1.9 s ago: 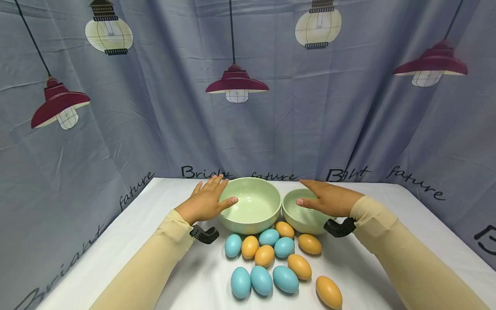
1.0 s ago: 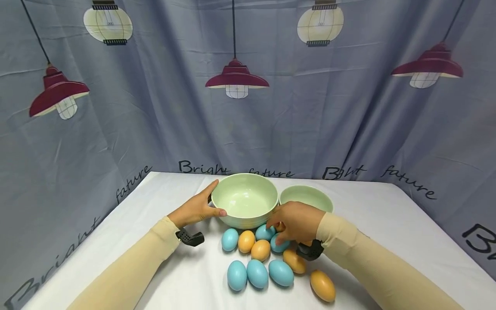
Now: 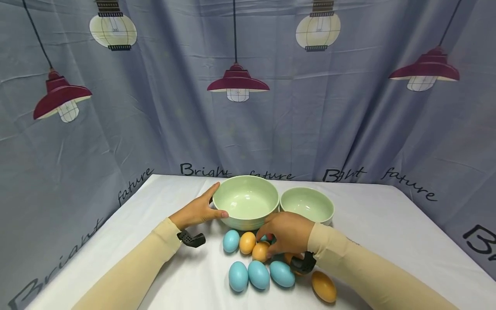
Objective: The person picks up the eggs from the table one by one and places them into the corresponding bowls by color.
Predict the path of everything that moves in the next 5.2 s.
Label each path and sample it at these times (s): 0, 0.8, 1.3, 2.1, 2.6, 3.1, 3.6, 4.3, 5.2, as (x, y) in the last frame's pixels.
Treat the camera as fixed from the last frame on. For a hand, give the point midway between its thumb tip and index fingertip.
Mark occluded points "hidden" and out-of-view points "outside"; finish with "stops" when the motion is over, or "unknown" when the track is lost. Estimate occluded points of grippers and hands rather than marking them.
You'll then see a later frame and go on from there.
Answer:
blue egg: (282, 274) (282, 274) (282, 274) (282, 273) (280, 272) (273, 245) (263, 202) (248, 192) (247, 212)
right hand: (268, 250) (284, 247) (281, 248) (283, 272) (280, 274) (275, 244) (268, 199) (253, 188) (251, 211)

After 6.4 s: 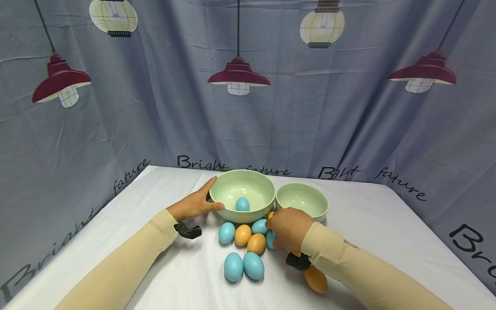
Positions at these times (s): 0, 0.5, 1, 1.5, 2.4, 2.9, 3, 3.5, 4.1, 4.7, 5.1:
blue egg: (273, 239) (273, 240) (273, 242) (274, 233) (260, 191) (248, 183) (247, 186) (247, 196) (247, 199) stops
right hand: (278, 242) (276, 247) (277, 247) (279, 235) (266, 192) (254, 184) (253, 187) (252, 196) (252, 199) (252, 201) (248, 201)

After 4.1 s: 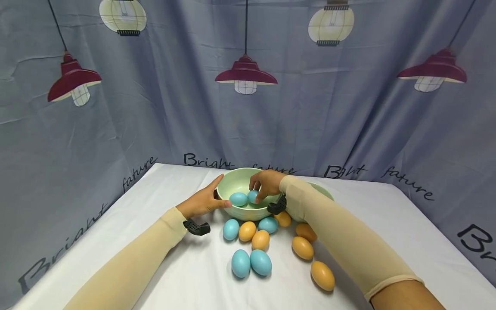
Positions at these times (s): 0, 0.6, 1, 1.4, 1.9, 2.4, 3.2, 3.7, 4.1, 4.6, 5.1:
right hand: (259, 197) (259, 200) (255, 199) (258, 225) (257, 238) (255, 236) (261, 240) (252, 225) (255, 225) (257, 238) (243, 247)

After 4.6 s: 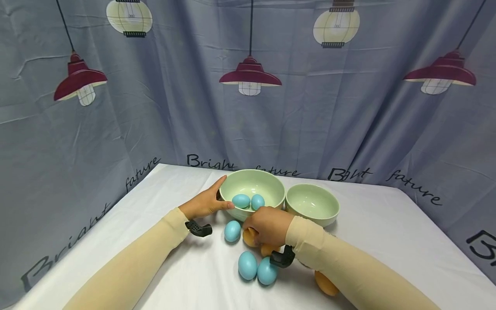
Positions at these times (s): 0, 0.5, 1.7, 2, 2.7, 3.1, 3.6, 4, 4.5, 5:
blue egg: (247, 265) (248, 266) (245, 255) (248, 230) (253, 188) (252, 194) (250, 202) stops
right hand: (259, 240) (246, 249) (249, 258) (253, 232) (258, 187) (256, 194) (255, 203) (259, 198) (276, 239) (272, 274)

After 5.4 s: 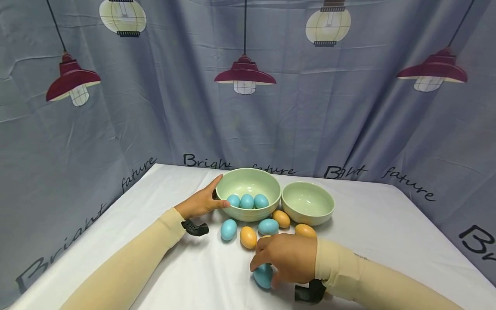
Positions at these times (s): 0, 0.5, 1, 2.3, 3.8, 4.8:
blue egg: (263, 275) (259, 243) (254, 183) (250, 192) (246, 198) (246, 198)
right hand: (268, 280) (263, 250) (258, 188) (253, 192) (228, 246) (233, 239)

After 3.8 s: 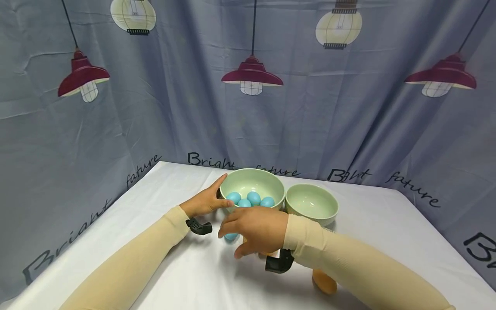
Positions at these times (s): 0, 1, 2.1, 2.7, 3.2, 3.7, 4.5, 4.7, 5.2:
blue egg: (231, 233) (231, 234) (250, 184) (262, 187) (260, 193) (264, 194) stops
orange egg: (269, 245) (269, 245) (269, 245) (269, 245) (269, 245) (269, 245) (269, 245) (269, 245) (275, 255)
right hand: (234, 246) (237, 239) (255, 190) (265, 188) (263, 193) (264, 190) (279, 228) (278, 230) (275, 234)

